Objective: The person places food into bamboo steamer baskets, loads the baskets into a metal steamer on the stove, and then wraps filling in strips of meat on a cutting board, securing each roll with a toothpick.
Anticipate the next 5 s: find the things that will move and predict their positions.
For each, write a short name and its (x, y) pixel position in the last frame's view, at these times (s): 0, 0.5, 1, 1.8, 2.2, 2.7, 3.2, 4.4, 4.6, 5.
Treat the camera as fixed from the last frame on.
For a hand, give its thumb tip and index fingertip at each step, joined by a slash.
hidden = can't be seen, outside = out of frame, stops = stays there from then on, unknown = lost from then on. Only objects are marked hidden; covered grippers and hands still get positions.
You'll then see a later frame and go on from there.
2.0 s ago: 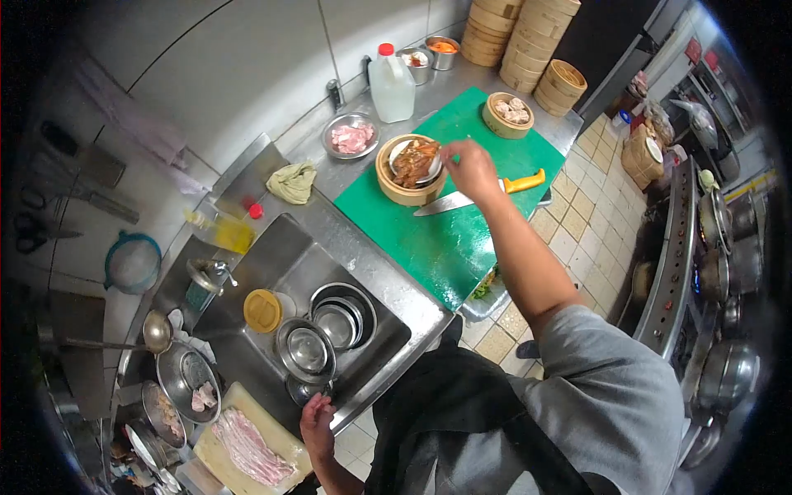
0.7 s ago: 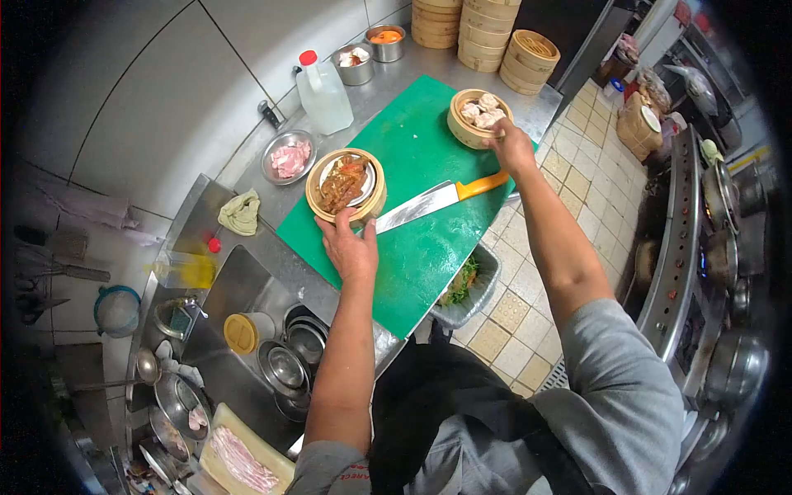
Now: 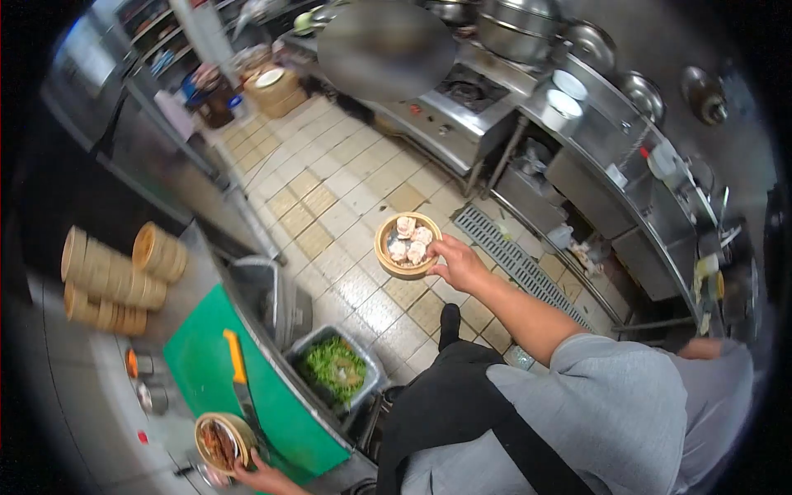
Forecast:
bamboo steamer basket with chicken feet: (225, 443) (331, 243) (465, 99) (510, 86) (509, 86) (509, 86) (509, 86) (509, 93) (509, 85) (540, 46)
bamboo steamer basket with dumplings: (408, 244) (529, 181) (545, 148) (548, 104) (543, 72) (552, 20) (513, 7) (510, 16) stops
domed metal steamer lid: (520, 10) (520, 10) (520, 10) (520, 10) (529, 7) outside outside outside outside outside
left hand: (251, 453)/(238, 458) (353, 275)/(337, 272) (463, 121)/(458, 108) (499, 96)/(501, 85) outside outside outside outside outside outside
right hand: (430, 276)/(432, 257) (533, 213)/(542, 201) (546, 177)/(554, 170) (550, 125)/(558, 119) (546, 88)/(555, 82) (561, 35)/(567, 30) (523, 17)/(526, 14) (517, 108)/(524, 114) (522, 100)/(531, 105) (565, 57)/(568, 59)

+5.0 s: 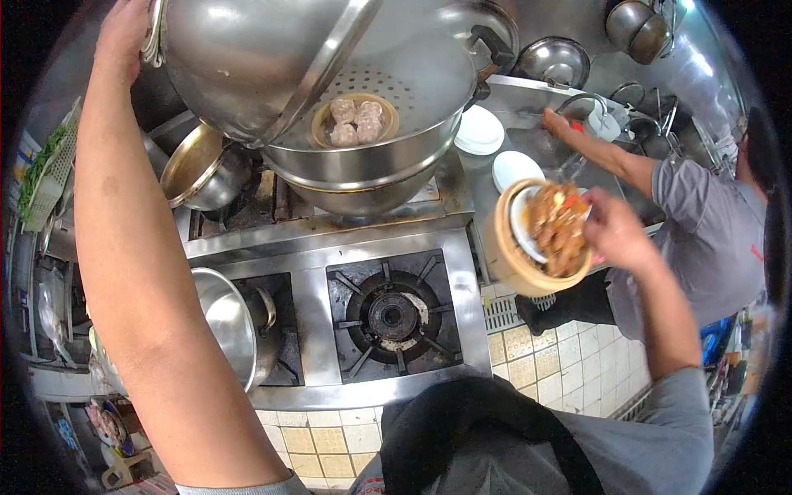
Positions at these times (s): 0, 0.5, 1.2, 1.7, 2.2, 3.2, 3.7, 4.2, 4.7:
bamboo steamer basket with chicken feet: (540, 236) (463, 50) (402, 64) hidden hidden hidden hidden hidden hidden
domed metal steamer lid: (262, 59) (277, 44) (305, 39) (387, 66) (378, 72) hidden hidden hidden hidden
folded white cloth: (156, 35) (158, 26) (172, 14) outside outside hidden hidden hidden hidden
left hand: outside outside outside outside (435, 402)/(432, 396) (435, 383)/(430, 377) (554, 412)/(548, 407) (614, 443)/(613, 434) (638, 447)/(638, 441)
right hand: (589, 226)/(580, 209) (510, 33)/(514, 43) (429, 53)/(424, 60) (552, 396)/(555, 388) (511, 489)/(509, 491) outside outside outside outside

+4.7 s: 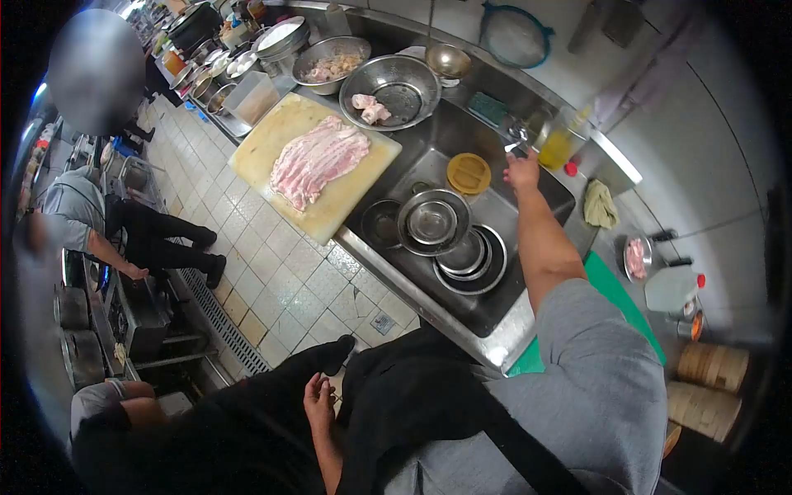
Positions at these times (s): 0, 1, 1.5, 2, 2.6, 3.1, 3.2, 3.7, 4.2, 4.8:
bacon-wrapped roll: (322, 72) (322, 72) (322, 72) (322, 72) (318, 73) (318, 73) (321, 73) (333, 57) (402, 98) hidden
left hand: (325, 382)/(318, 373) (242, 318)/(241, 317) (290, 363)/(289, 364) (210, 280)/(213, 280) (197, 260)/(200, 260) (207, 259)/(208, 257) (200, 238)/(202, 238) (186, 210)/(188, 212) (194, 178)/(197, 179) (194, 174)/(197, 178)
right hand: (506, 156)/(525, 149) (521, 141)/(524, 145) (468, 198)/(469, 201) (439, 196)/(454, 191) (320, 80)/(321, 69) (320, 80)/(321, 67) (320, 79)/(322, 67) (332, 51)/(345, 47) (394, 104)/(409, 97) (308, 86)/(317, 78)

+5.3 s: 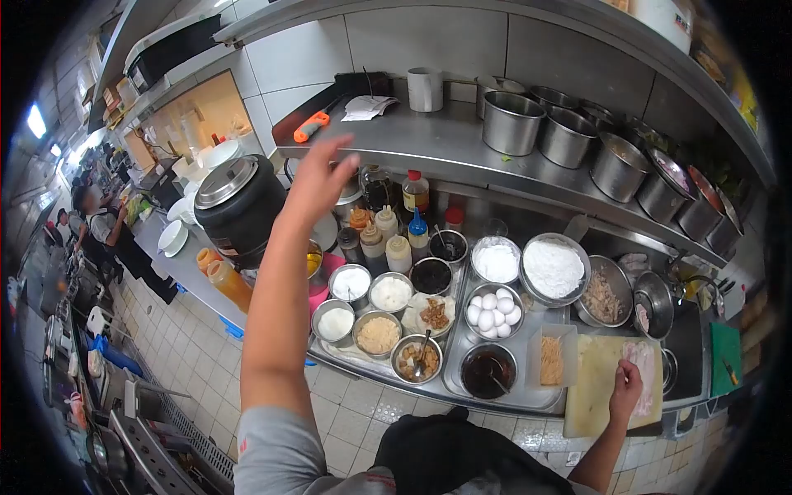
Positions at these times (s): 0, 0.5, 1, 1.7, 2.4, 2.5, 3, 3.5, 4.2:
left hand: (355, 159)/(348, 140) (373, 122)/(366, 118) (353, 158)/(350, 133) (356, 163)/(351, 134) (357, 165)/(352, 134) (359, 166)/(353, 135) (359, 164)/(352, 134) (356, 158)/(344, 131) (325, 270)/(325, 229)
right hand: (621, 370)/(621, 363) (621, 386)/(621, 382) (403, 169)/(402, 156) (363, 121)/(370, 117) (294, 120)/(301, 107) (284, 129)/(289, 114) (315, 114)/(316, 107) (407, 105)/(415, 107) (428, 135)/(432, 130)

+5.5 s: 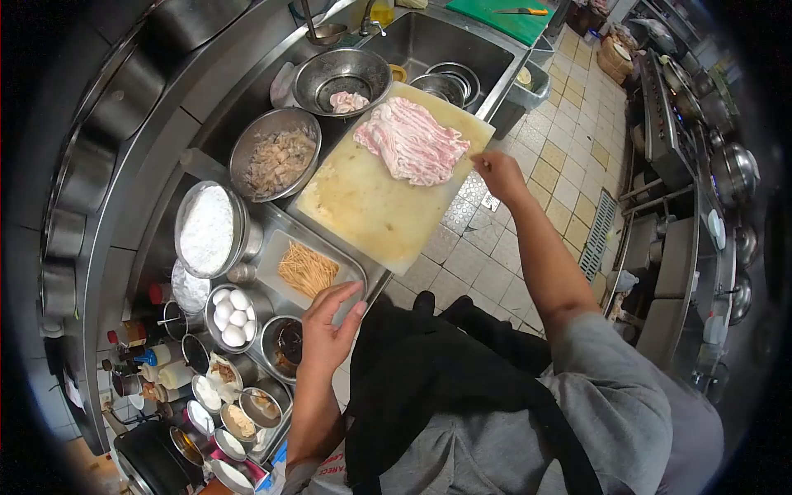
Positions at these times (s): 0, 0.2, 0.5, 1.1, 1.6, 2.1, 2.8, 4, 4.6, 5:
bacon strip: hidden hidden (450, 138) (442, 118) (442, 115) (427, 109) (365, 198) stops
bacon strip: hidden hidden hidden hidden hidden hidden hidden (442, 133) (448, 117) (454, 110)
left hand: (363, 307)/(359, 287) (356, 282)/(351, 263) (362, 232)/(357, 213) (438, 116)/(441, 123) (446, 111)/(453, 116) (400, 92)/(398, 93) (319, 178)/(300, 172) (443, 152)/(437, 138) (443, 120)/(445, 127) (453, 106)/(458, 110)
right hand: (477, 167)/(475, 160) (461, 137)/(460, 135) (456, 130)/(451, 127) (456, 107)/(453, 108) (443, 100)/(434, 104) (454, 104)/(443, 100) (412, 198)/(407, 200) (456, 132)/(452, 127) (463, 110)/(460, 108) (447, 101)/(437, 107)

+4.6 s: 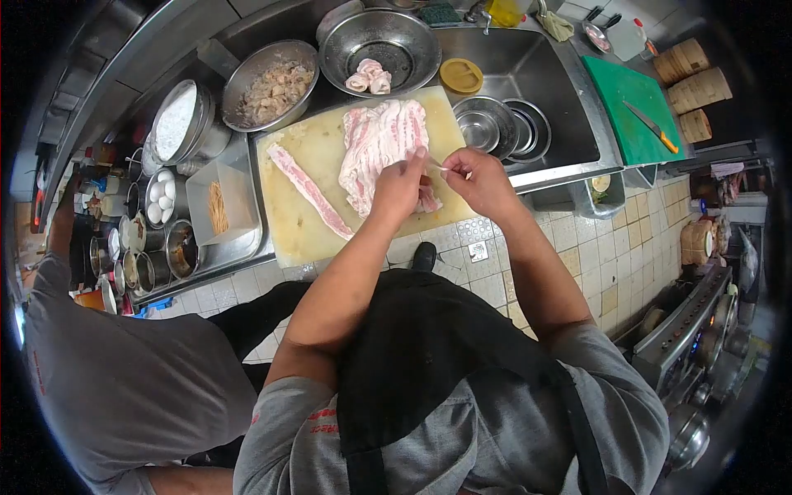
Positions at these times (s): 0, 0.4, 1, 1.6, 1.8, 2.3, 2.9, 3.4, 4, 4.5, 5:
bacon strip: (431, 167) (443, 166) (409, 160) (310, 193) (308, 191) (300, 191) (294, 189) stops
left hand: (424, 166)/(425, 174) (443, 162)/(447, 169) (392, 116)/(399, 113) (287, 157)/(280, 152) (288, 158)/(270, 147) (328, 236)/(326, 223) (339, 249)/(334, 230) (323, 243)/(323, 218) (324, 245)/(321, 219) (334, 244)/(329, 222) (333, 241)/(333, 231)
right hand: (448, 175)/(450, 169) (443, 151)/(432, 148) (426, 178)/(416, 163) (333, 213)/(330, 211) (338, 222)/(338, 221) (358, 242)/(361, 233) (359, 241)/(353, 224) (346, 235)/(338, 217) (353, 236)/(346, 219) (350, 235)/(347, 212) (320, 140)/(320, 128)

